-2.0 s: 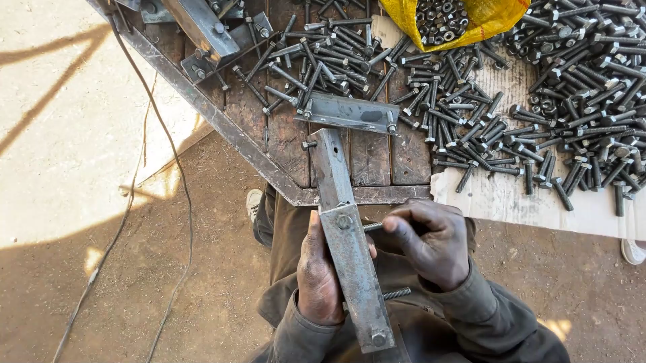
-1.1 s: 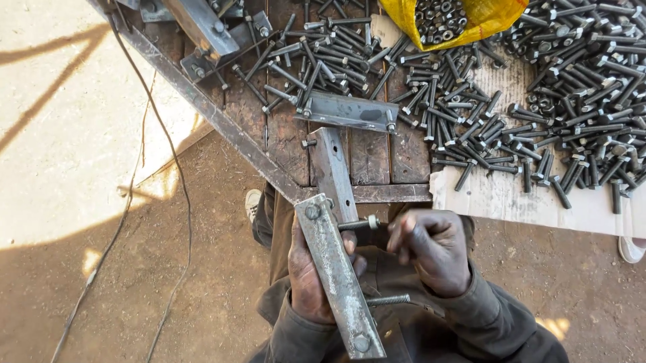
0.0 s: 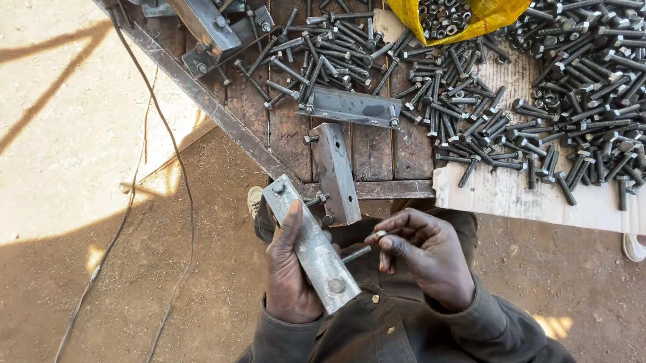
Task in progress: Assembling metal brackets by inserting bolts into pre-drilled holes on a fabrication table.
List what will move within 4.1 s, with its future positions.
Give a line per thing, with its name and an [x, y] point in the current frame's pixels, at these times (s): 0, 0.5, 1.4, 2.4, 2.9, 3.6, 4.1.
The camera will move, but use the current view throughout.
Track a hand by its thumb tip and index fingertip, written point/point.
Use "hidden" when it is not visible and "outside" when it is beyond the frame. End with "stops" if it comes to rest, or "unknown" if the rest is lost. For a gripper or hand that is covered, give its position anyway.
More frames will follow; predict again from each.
steel angle bracket: [311, 244] [313, 248] [311, 252] [310, 252] [280, 164] hidden hidden
steel hex nut: [382, 235] [375, 247] [378, 262] [368, 266] hidden hidden hidden
left hand: [297, 204]/[304, 217] [296, 208]/[297, 218] [295, 214]/[300, 209] [294, 213]/[297, 207] [251, 121]/[277, 128] outside [354, 131]/[357, 125]
right hand: [380, 242]/[380, 232] [372, 262]/[387, 259] [420, 247]/[400, 272] [397, 256]/[376, 252] [390, 234]/[381, 256] [417, 216]/[408, 233] [449, 39]/[451, 26]

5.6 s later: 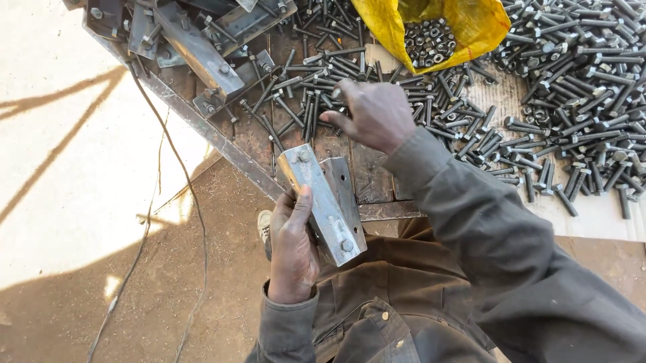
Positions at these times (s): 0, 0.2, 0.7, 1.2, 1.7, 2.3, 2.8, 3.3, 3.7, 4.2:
steel angle bracket: [323, 205] [321, 215] [335, 214] [337, 218] [375, 230] [377, 241] [362, 231] [350, 233] [349, 257] [341, 264]
long hex bolt: hidden hidden [361, 197] [349, 229] [400, 198] [384, 208] [347, 196] [330, 198] [334, 220] hidden
long hex bolt: hidden hidden [392, 190] [406, 195] [424, 200] [410, 218] [400, 249] [362, 255] [355, 288] [344, 297]
left hand: [304, 181]/[308, 185] [313, 189]/[313, 194] [326, 189]/[327, 189] [339, 189]/[335, 193] [377, 226]/[367, 202] [377, 235]/[358, 189] [358, 221]/[341, 190] [343, 219]/[329, 194] [347, 229]/[339, 212] [339, 226]/[337, 218]
right hand: [331, 114]/[346, 100] [334, 98]/[353, 102] [379, 190]/[367, 189] [365, 226]/[360, 214] [395, 206]/[405, 191] [389, 218]/[370, 190] [383, 258]/[372, 222] [367, 301]/[343, 238] [436, 31]/[438, 5] [456, 17]/[444, 15]

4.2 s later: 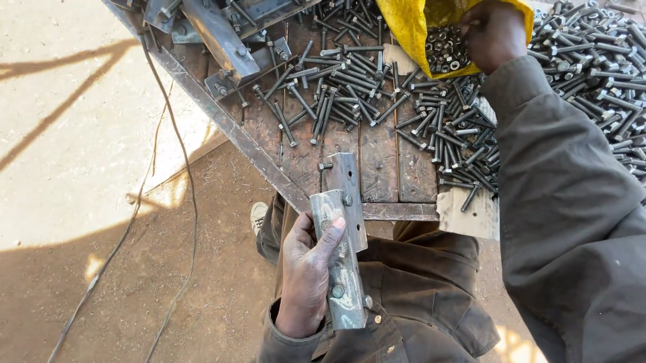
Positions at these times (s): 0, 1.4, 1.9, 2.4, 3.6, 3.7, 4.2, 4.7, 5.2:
steel angle bracket: [338, 259] [356, 283] [362, 287] [364, 289] [361, 287] [357, 286] [363, 292] [376, 297] [369, 296]
long hex bolt: hidden [374, 232] [380, 242] [383, 246] [379, 244] [378, 244] [386, 246] [401, 250] [393, 258]
long hex bolt: [338, 291] [392, 300] [399, 301] [400, 304] [394, 300] [392, 302] [396, 301] [404, 300] [408, 320]
steel hex nut: hidden [390, 229] [400, 241] hidden [397, 244] [397, 245] [406, 245] [414, 248] [414, 257]
left hand: [340, 221]/[338, 213] [316, 215]/[358, 214] [320, 218]/[359, 214] [329, 219]/[366, 216] [320, 217]/[366, 217] [320, 215]/[364, 217] [325, 234]/[342, 215] [342, 239]/[374, 249] [329, 232]/[368, 234]
right hand: [470, 29]/[460, 25] [385, 241]/[388, 223] [389, 245]/[389, 238] [400, 242]/[379, 239] [396, 247]/[384, 243] [396, 250]/[384, 234] [403, 252]/[394, 235] [420, 245]/[405, 238] [440, 243]/[417, 269]

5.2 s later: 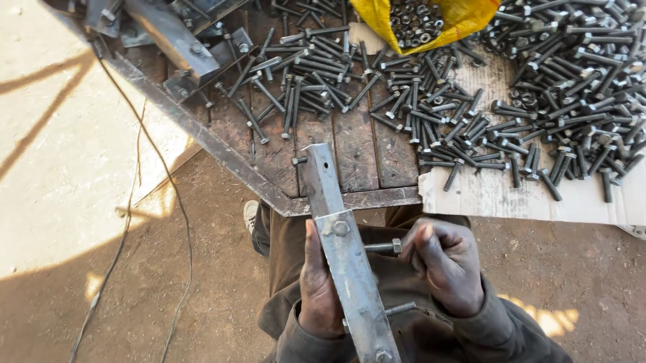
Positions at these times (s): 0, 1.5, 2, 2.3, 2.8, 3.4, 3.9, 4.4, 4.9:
steel angle bracket: [357, 289] [337, 265] [312, 267] [311, 270] [326, 273] [311, 268] [311, 272] [284, 210] hidden
long hex bolt: [378, 247] hidden [310, 225] [310, 225] [328, 227] [314, 222] [316, 225] hidden hidden
long hex bolt: [399, 309] hidden [355, 273] [357, 275] [370, 288] [356, 280] [355, 286] hidden hidden
steel hex nut: [397, 246] hidden [319, 220] [319, 219] [339, 223] [325, 215] [327, 218] hidden hidden
steel hex nut: hidden [388, 234] [373, 251] [376, 265] [387, 281] [372, 273] [366, 280] hidden hidden
left hand: [310, 228]/[351, 226] [279, 225]/[320, 204] [295, 230]/[283, 200] [296, 231]/[295, 230] [312, 232]/[325, 232] [292, 226]/[300, 225] [292, 231]/[302, 224] [264, 168]/[281, 175] outside
right hand: [421, 229]/[402, 257] [393, 247]/[376, 218] [371, 261]/[358, 238] [372, 275]/[366, 260] [385, 261]/[397, 300] [396, 282]/[366, 262] [396, 269]/[394, 303] [379, 248]/[368, 265] [387, 243]/[376, 254]

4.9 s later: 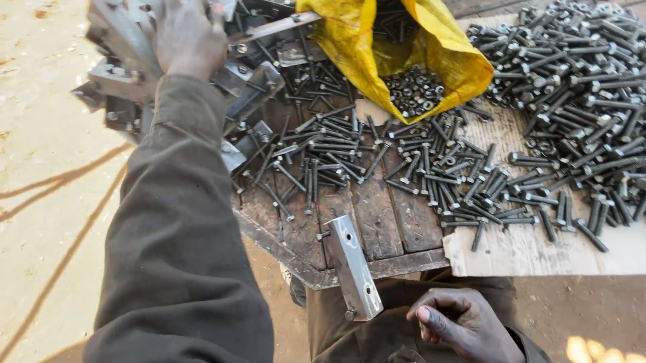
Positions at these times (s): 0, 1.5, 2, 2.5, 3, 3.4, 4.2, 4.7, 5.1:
steel angle bracket: [352, 268] [339, 259] [335, 290] [339, 294] [348, 296] [355, 299] [346, 297] [348, 326] [341, 328]
long hex bolt: hidden hidden hidden [361, 260] [361, 274] [341, 263] [338, 266] [346, 291] [333, 294]
long hex bolt: hidden hidden hidden [388, 248] [375, 267] [388, 286] [371, 325] [368, 359] outside
left hand: [216, 7]/[202, 8] [360, 289]/[317, 256] [349, 302]/[334, 278] [353, 285]/[340, 265] [364, 288]/[349, 265] [362, 288]/[353, 269] [348, 289]/[342, 264] [361, 310]/[341, 285] [350, 312]/[336, 274]
right hand: [419, 311]/[410, 322] [394, 148]/[374, 136] [369, 167]/[371, 165] [387, 265]/[394, 273] [380, 285]/[386, 276] [382, 294]/[384, 282] [428, 253]/[398, 221] [422, 75]/[421, 62] [432, 51]/[435, 48]

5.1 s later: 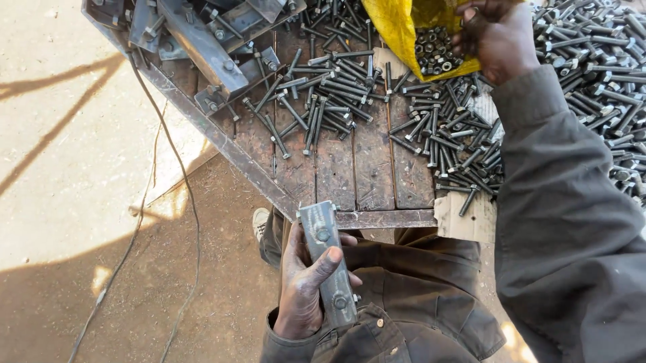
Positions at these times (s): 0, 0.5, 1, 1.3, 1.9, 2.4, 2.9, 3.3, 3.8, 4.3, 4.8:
steel angle bracket: [328, 264] [321, 283] [332, 295] [345, 300] [343, 300] [344, 297] [335, 290] [347, 291] [352, 298] [343, 301] [343, 301]
long hex bolt: [322, 234] [329, 242] [348, 255] [363, 259] [361, 261] [355, 260] [347, 252] [362, 256] [369, 270] [357, 268] [356, 270]
long hex bolt: [340, 300] [348, 296] [364, 311] [377, 318] [378, 320] [373, 325] [373, 314] [373, 306] [375, 315] [377, 325] [378, 323]
steel hex nut: hidden hidden [370, 240] [387, 246] [414, 285] hidden hidden hidden hidden hidden hidden
steel hex nut: hidden hidden hidden hidden hidden hidden hidden [384, 242] [390, 259] [383, 255] [379, 260]
left hand: [339, 250]/[326, 218] [296, 251]/[325, 238] [332, 275]/[358, 246] [342, 284]/[370, 252] [335, 290]/[364, 257] [334, 280]/[360, 251] [332, 274]/[354, 244] [347, 278]/[371, 248] [357, 290]/[385, 263] [334, 294]/[362, 262] [336, 296]/[365, 267]
right hand: [461, 10]/[466, 7] [379, 212]/[358, 222] [370, 241]/[361, 242] [391, 232]/[375, 249] [399, 254]/[369, 248] [366, 250]/[353, 252] [378, 254]/[354, 246] [382, 250]/[381, 238] [388, 243]/[402, 266] [410, 255]/[392, 277] [409, 245]/[379, 233]

